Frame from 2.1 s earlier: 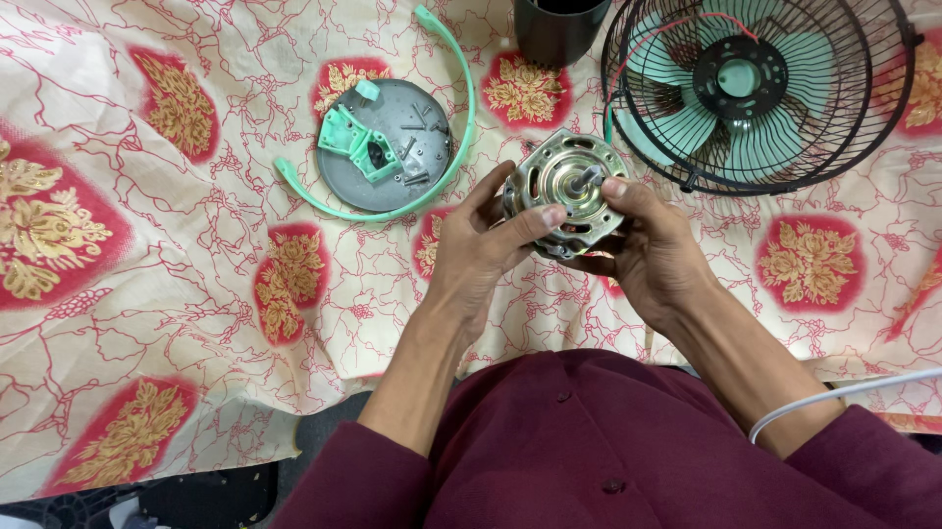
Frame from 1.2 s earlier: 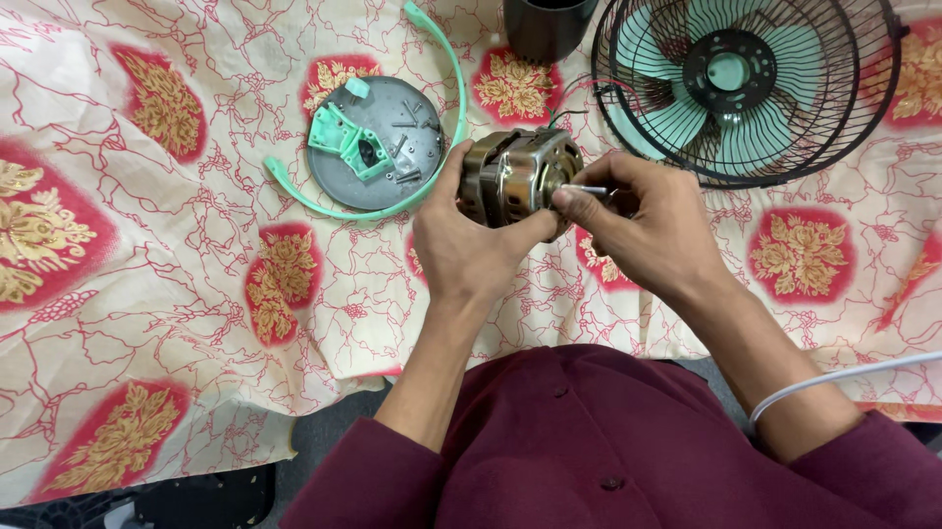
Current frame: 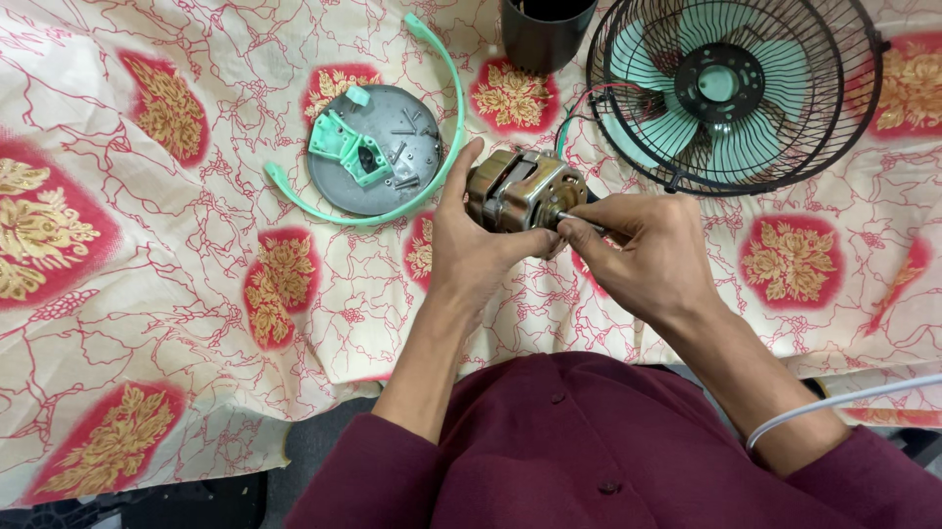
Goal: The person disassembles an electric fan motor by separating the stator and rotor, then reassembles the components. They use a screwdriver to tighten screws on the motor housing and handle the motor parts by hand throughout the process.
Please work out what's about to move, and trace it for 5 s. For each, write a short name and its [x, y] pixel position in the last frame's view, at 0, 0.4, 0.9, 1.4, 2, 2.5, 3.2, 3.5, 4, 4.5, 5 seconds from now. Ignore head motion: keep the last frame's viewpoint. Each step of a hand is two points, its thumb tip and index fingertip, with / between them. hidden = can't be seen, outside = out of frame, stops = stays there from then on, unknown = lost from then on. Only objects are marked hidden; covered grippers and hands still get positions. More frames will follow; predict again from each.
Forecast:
metal fan motor with wires: [527, 193] [536, 224] [539, 224] [525, 224] [521, 214] [528, 227] [529, 216] [528, 217] [519, 208] [524, 213] [520, 205]
left hand: [551, 239]/[487, 146] [527, 246]/[505, 168] [525, 224]/[516, 180] [528, 250]/[507, 181] [526, 256]/[490, 180] [515, 268]/[527, 192] [517, 257]/[536, 184] [521, 256]/[538, 186] [511, 261]/[528, 161] [526, 267]/[511, 172] [526, 261]/[503, 168]
right hand: [572, 228]/[574, 212] [582, 199]/[552, 197] [586, 186]/[552, 203] [573, 197]/[585, 178] [523, 264]/[546, 171] [540, 273]/[548, 181] [539, 264]/[542, 169] [550, 261]/[545, 172] [538, 221]/[546, 153] [525, 187]/[531, 186] [527, 228]/[531, 159]

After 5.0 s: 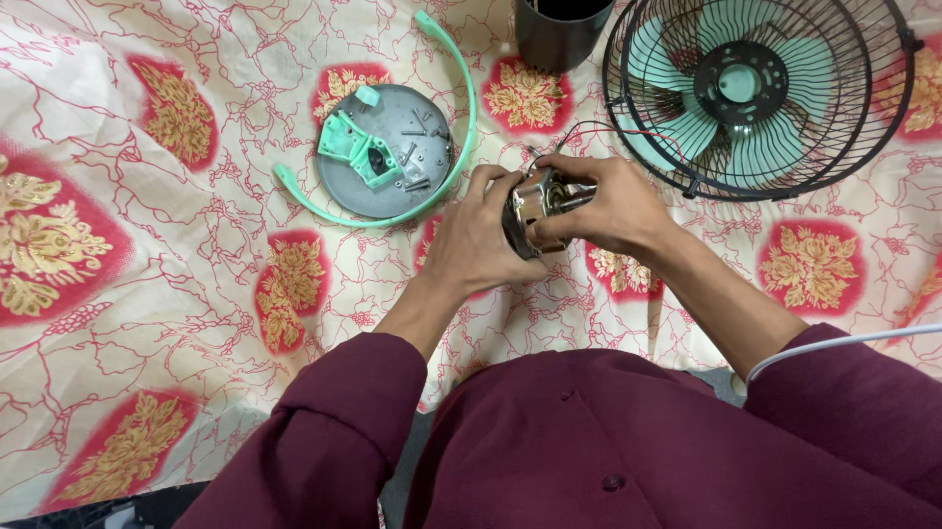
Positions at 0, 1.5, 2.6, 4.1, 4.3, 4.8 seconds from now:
metal fan motor with wires: [533, 213] [538, 218] [542, 230] [538, 230] [537, 228] [555, 236]
left hand: [538, 270]/[516, 175] [534, 281]/[515, 172] [538, 286]/[537, 192] [530, 276]/[527, 200] [531, 278]/[528, 198] [555, 288]/[558, 179]
right hand: [540, 237]/[544, 165] [545, 252]/[538, 169] [558, 252]/[561, 184] [546, 269]/[552, 198] [544, 262]/[550, 199] [581, 249]/[565, 201]

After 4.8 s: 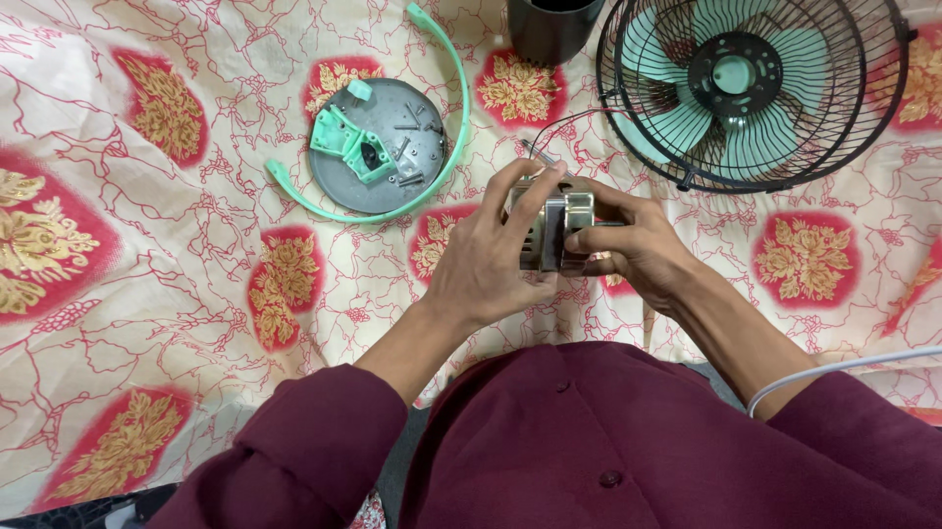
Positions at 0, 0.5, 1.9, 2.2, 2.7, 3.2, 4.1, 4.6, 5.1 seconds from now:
metal fan motor with wires: [549, 228] [547, 214] [548, 186] [515, 192] [518, 204] [514, 192] [510, 200] stops
left hand: [549, 280]/[550, 169] [558, 267]/[526, 169] [536, 196]/[525, 189] [541, 222]/[486, 180] [556, 225]/[488, 197] [503, 203]/[495, 205] [542, 222]/[476, 187] [541, 230]/[472, 181] [548, 234]/[470, 190]
right hand: [575, 240]/[559, 193] [576, 220]/[554, 200] [585, 193]/[550, 193] [579, 236]/[572, 175] [554, 265]/[559, 171] [542, 249]/[551, 162] [574, 206]/[574, 227] [563, 225]/[565, 228] [568, 214]/[566, 211]

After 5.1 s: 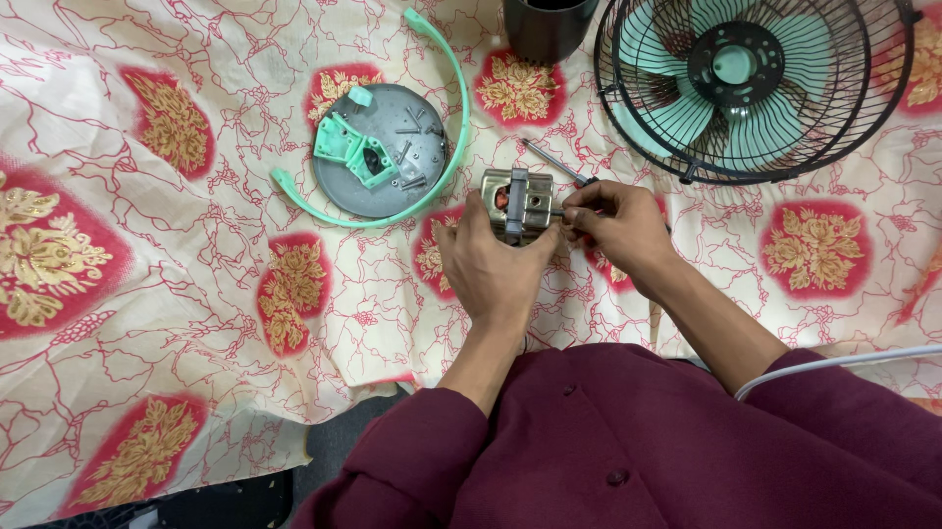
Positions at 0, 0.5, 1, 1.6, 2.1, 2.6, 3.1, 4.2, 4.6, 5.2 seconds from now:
long metal screw: hidden hidden hidden hidden hidden hidden hidden [547, 166] [533, 164] [525, 164]
left hand: [551, 234]/[473, 193] [555, 233]/[474, 190] [543, 230]/[469, 183] [548, 226]/[469, 186] [563, 226]/[486, 195] [399, 173]/[393, 148] [412, 184]/[413, 175] [411, 172]/[405, 164] [413, 189]/[409, 178] [413, 157]/[413, 142]
right hand: [571, 213]/[569, 210] [591, 219]/[586, 233] [559, 215]/[554, 216] [569, 209]/[563, 213] [568, 181]/[565, 186] [555, 205]/[548, 186] [563, 225]/[552, 186] [567, 169]/[562, 161] [548, 165]/[543, 155] [531, 164]/[542, 137]

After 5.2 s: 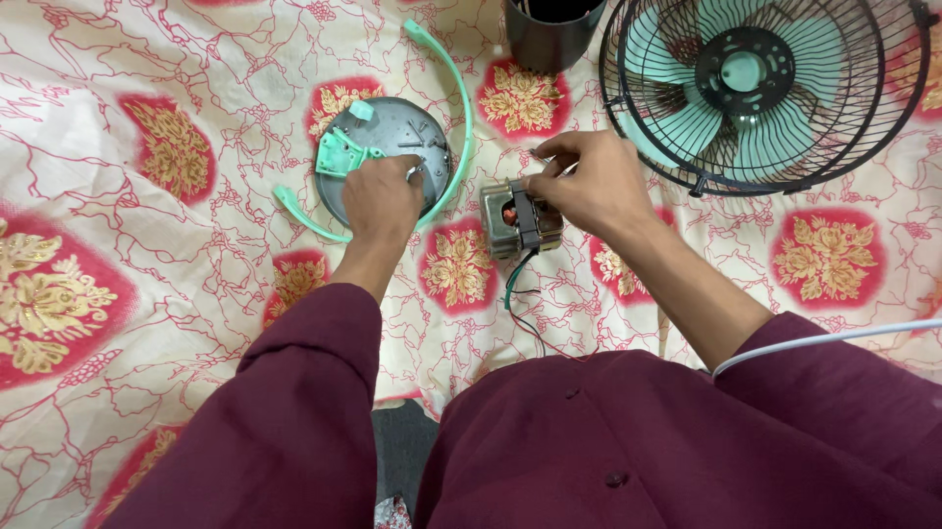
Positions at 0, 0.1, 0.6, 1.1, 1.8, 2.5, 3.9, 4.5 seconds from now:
left hand: [416, 174]/[416, 159] [416, 170]/[416, 155] [423, 164]/[426, 158] [492, 178]/[478, 181] [496, 177]/[471, 183] [515, 221]/[481, 205] [560, 243]/[493, 192] [543, 229]/[498, 185]
right hand: [537, 183]/[547, 155] [533, 187]/[540, 155] [537, 196]/[532, 145] [536, 204]/[540, 149] [537, 201]/[537, 151] [526, 206]/[534, 156] [554, 205]/[546, 187] [546, 197]/[539, 181]

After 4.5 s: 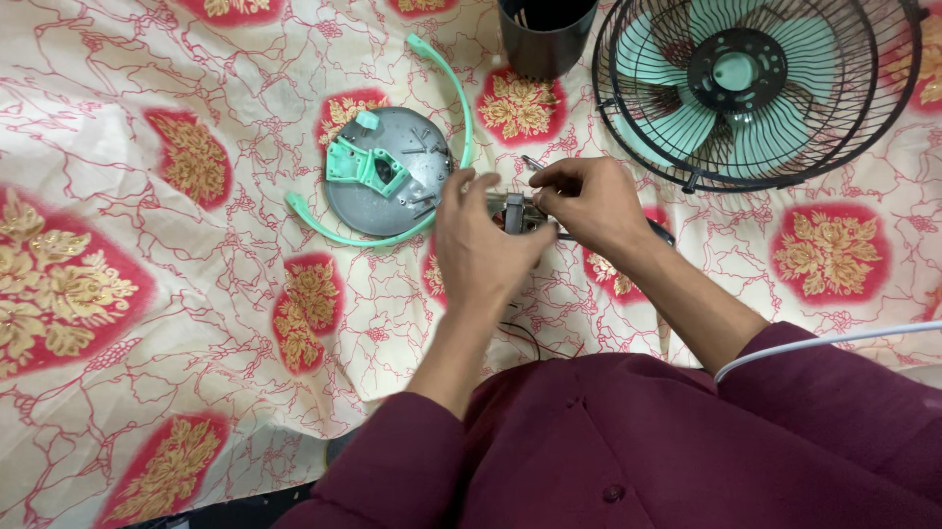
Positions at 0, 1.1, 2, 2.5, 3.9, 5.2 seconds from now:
metal fan motor with wires: [515, 220] [513, 229] [513, 231] [511, 231] [520, 232] [496, 237]
left hand: [538, 227]/[494, 186] [544, 152]/[540, 143] [498, 191]/[472, 187] [505, 191]/[479, 190] [540, 217]/[508, 199] [506, 209]/[475, 203]
right hand: [542, 197]/[536, 182] [543, 196]/[536, 191] [540, 199]/[535, 188] [538, 197]/[533, 187] [552, 204]/[539, 180] [519, 229]/[511, 174]

